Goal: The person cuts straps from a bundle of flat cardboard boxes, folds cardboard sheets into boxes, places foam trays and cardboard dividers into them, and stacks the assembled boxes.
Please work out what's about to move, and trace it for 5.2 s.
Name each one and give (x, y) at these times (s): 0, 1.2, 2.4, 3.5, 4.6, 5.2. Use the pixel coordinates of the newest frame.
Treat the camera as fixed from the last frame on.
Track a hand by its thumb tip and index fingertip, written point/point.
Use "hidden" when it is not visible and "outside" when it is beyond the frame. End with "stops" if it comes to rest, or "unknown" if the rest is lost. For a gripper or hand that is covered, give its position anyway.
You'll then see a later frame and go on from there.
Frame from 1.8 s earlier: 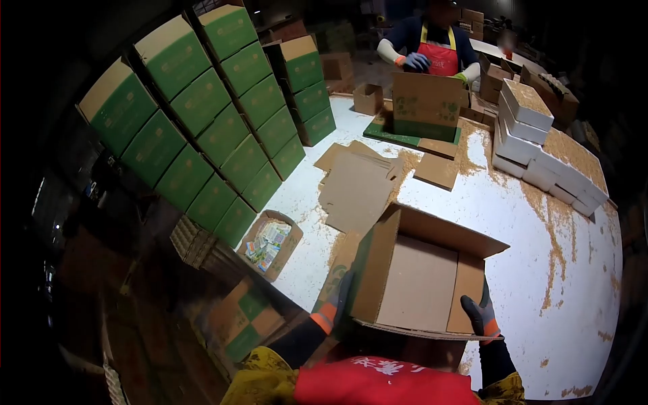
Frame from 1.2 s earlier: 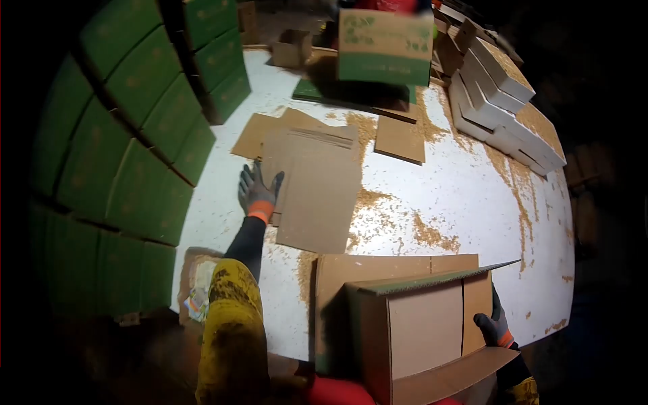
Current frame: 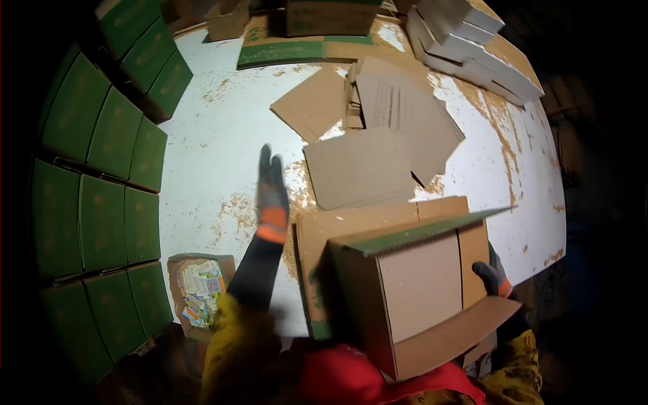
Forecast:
green and brown cardboard box: (415, 299) (208, 150) (204, 144) stops
green and brown cardboard box: (354, 228) (354, 228) (513, 278) (466, 312) (495, 287) (437, 297)
left hand: (285, 165)/(284, 155) (148, 200)/(154, 194) (487, 350)/(472, 331) (479, 327)/(469, 312) (530, 389)/(535, 372) (364, 307)/(351, 277)
right hand: (478, 266)/(475, 235) (271, 149)/(289, 138) (574, 275)/(599, 259) (529, 350)/(524, 327) (540, 250)/(533, 230) (515, 345)/(517, 335)

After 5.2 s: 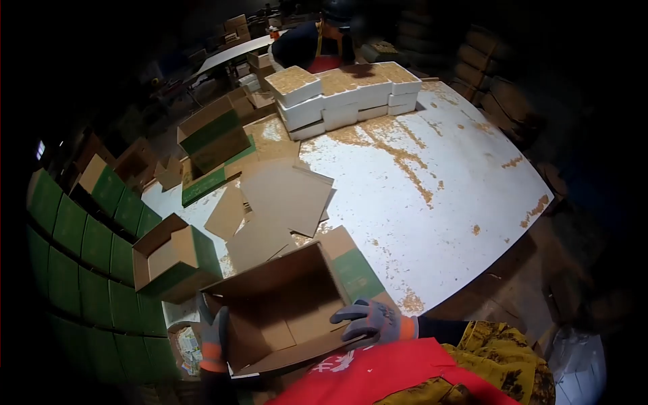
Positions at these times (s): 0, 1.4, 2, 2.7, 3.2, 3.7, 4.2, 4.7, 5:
green and brown cardboard box: (281, 309) (290, 315) (291, 308) (249, 323) (296, 314) (294, 305) (295, 306) (296, 311) (289, 310)
white foam tray with husks: (398, 78) (395, 120) (419, 134) (337, 264) (294, 303) (305, 297) stops
white foam tray with husks: (402, 98) (402, 98) (402, 98) (402, 98) (402, 98) (402, 98) (394, 124) (396, 129) (415, 147)
left hand: (219, 314)/(204, 296) (214, 314)/(207, 308) (218, 308)/(210, 300) (220, 306)/(217, 292) (213, 313)/(225, 301) (221, 321)/(214, 310) (218, 311)/(221, 305) (220, 316)/(217, 307) (221, 327)/(210, 315)
right hand: (358, 341)/(350, 329) (397, 139)/(404, 133) (437, 138)/(442, 141) (405, 251)/(395, 222) (322, 292)/(337, 270) (367, 185)/(363, 182) (395, 144)/(394, 149) (407, 143)/(403, 152) (434, 162)/(435, 163)

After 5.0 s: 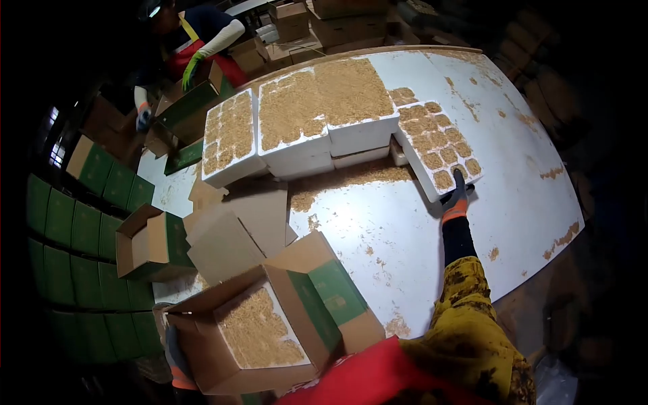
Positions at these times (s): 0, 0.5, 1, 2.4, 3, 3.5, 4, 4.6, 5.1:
green and brown cardboard box: (251, 329) (259, 322) (274, 375) (267, 329) (267, 329) (267, 329) (256, 330) (218, 304) (112, 228)
white foam tray with husks: (437, 147) (408, 227) (190, 368) (180, 357) stops
brown cardboard divider sheet: hidden hidden (159, 308) (216, 257) (185, 212) (230, 337) (242, 341) (219, 317) (109, 226)
small colorful packet: hidden hidden hidden (166, 335) (148, 335) hidden hidden hidden hidden
left hand: (183, 343)/(173, 330) (178, 335)/(177, 320) (159, 340)/(166, 322) (167, 337)/(161, 335) (141, 333)/(142, 330) (168, 366)/(160, 351) (222, 354)/(216, 340) (167, 325)/(169, 308) (103, 253)/(108, 246)
right hand: (460, 172)/(462, 170) (505, 280)/(488, 252) (249, 363)/(234, 338) (215, 244)/(195, 220) (196, 209)/(201, 201) (257, 377)/(245, 367) (294, 323)/(303, 289) (249, 309)/(253, 279) (113, 233)/(129, 213)

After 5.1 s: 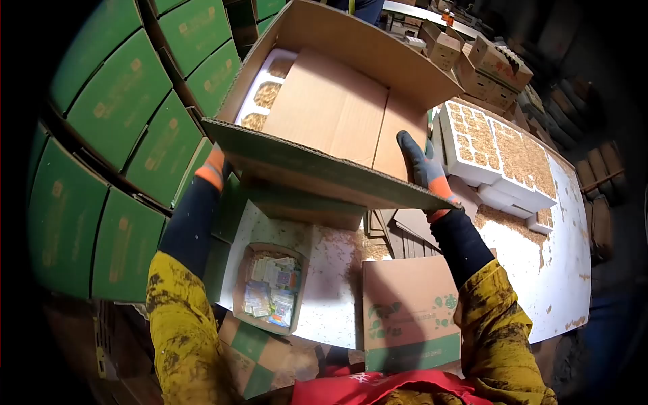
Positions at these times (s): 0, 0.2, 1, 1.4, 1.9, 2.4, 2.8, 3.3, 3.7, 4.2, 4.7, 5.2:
green and brown cardboard box: (329, 116) (322, 132) (302, 135) stops
green and brown cardboard box: (413, 314) (413, 314) (413, 314) (448, 306) (530, 319) (535, 329) (503, 332) (499, 347) (539, 303) (430, 331) (422, 334) (401, 322)
white foam tray with husks: (543, 220) (543, 220) (543, 220) (543, 220) (543, 220) (543, 220) (543, 220) (543, 220) (543, 220) (543, 220) (546, 210) (532, 308)
brown cardboard divider sheet: (329, 109) (318, 107) (301, 117) hidden hidden hidden hidden hidden hidden hidden hidden hidden
left hand: (242, 131)/(256, 129) (234, 151)/(249, 150) (285, 255)/(279, 241) (383, 317)/(375, 308) (508, 350)/(500, 341) (523, 369)/(514, 385) (517, 330)/(496, 328) (492, 327)/(475, 317) (519, 357)/(524, 330) (380, 306)/(373, 287) (457, 303)/(439, 287) (414, 307)/(405, 296)
right hand: (407, 136)/(412, 131) (380, 152)/(389, 131) (475, 249)/(475, 238) (515, 291)/(515, 287) (575, 325)/(600, 300) (569, 370)/(574, 363) (540, 359)/(541, 338) (547, 358)/(548, 338) (566, 293)/(559, 281) (521, 357)/(515, 348) (547, 220)/(552, 237) (539, 331)/(544, 332)

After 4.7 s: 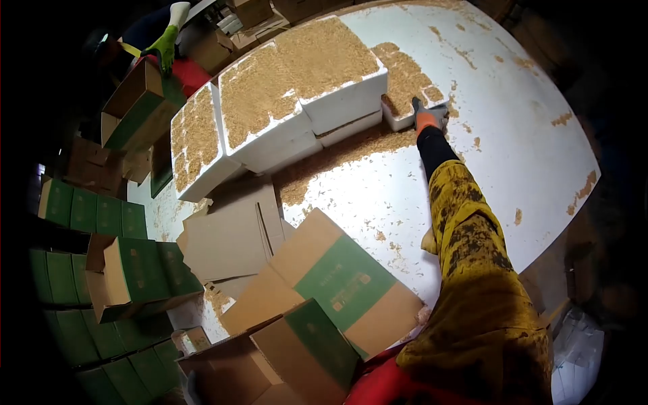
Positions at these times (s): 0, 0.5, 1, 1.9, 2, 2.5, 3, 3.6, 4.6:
green and brown cardboard box: (273, 364) (273, 360) (263, 369) outside outside outside outside (277, 401) outside
white foam tray with husks: (407, 83) (477, 239) (488, 310) (268, 395) (281, 383) (292, 371) (292, 371) (292, 371) hidden
white foam tray with husks: (329, 59) (329, 59) (329, 59) (329, 59) (329, 59) (329, 59) (401, 80) outside outside
left hand: (193, 373)/(185, 359) (192, 371)/(196, 359) (197, 371)/(194, 360) outside outside outside/(198, 395) outside/(199, 394) (203, 397)/(198, 381) (193, 361)/(188, 363)
right hand: (413, 100)/(450, 112) (500, 276)/(517, 267) (521, 360)/(522, 338) outside outside (350, 159)/(368, 119) (454, 99)/(443, 100) outside outside

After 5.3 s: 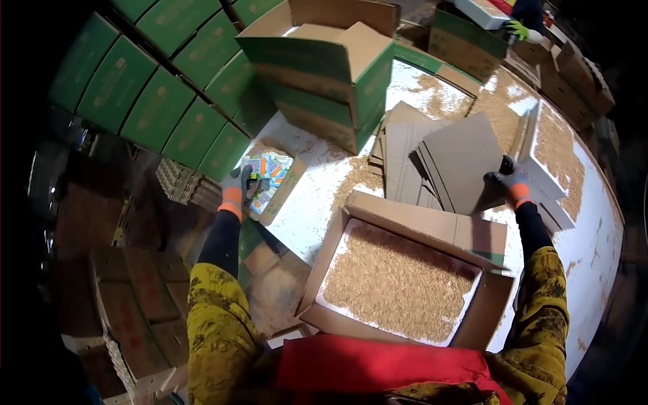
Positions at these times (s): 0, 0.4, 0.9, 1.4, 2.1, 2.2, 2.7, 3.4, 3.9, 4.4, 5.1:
green and brown cardboard box: (405, 283) (405, 283) (398, 299) (415, 291) outside outside outside (320, 7) stops
green and brown cardboard box: (430, 225) (430, 225) (430, 225) (430, 225) (430, 225) (430, 225) (430, 225) (403, 262) (393, 270) (430, 270) (417, 301)
brown cardboard divider sheet: (466, 162) (520, 166) (391, 304) (419, 297) outside outside hidden hidden hidden hidden hidden
small colorful packet: (251, 170) (391, 283) hidden hidden hidden hidden hidden hidden hidden hidden hidden
left hand: (248, 167)/(248, 168) (365, 302)/(386, 282) (305, 264)/(336, 247) (349, 281)/(350, 251) outside outside (250, 29)/(263, 24) (300, 178)/(299, 159) (336, 239)/(333, 226) (362, 261)/(373, 226) (321, 216)/(325, 183)
right hand: (488, 172)/(495, 157) (547, 215)/(550, 199) (445, 348)/(444, 329) (452, 319)/(486, 290) (535, 91)/(567, 83) (470, 9)/(514, 11) outside (495, 214)/(511, 215) (461, 302)/(480, 298) (513, 304)/(521, 287) outside

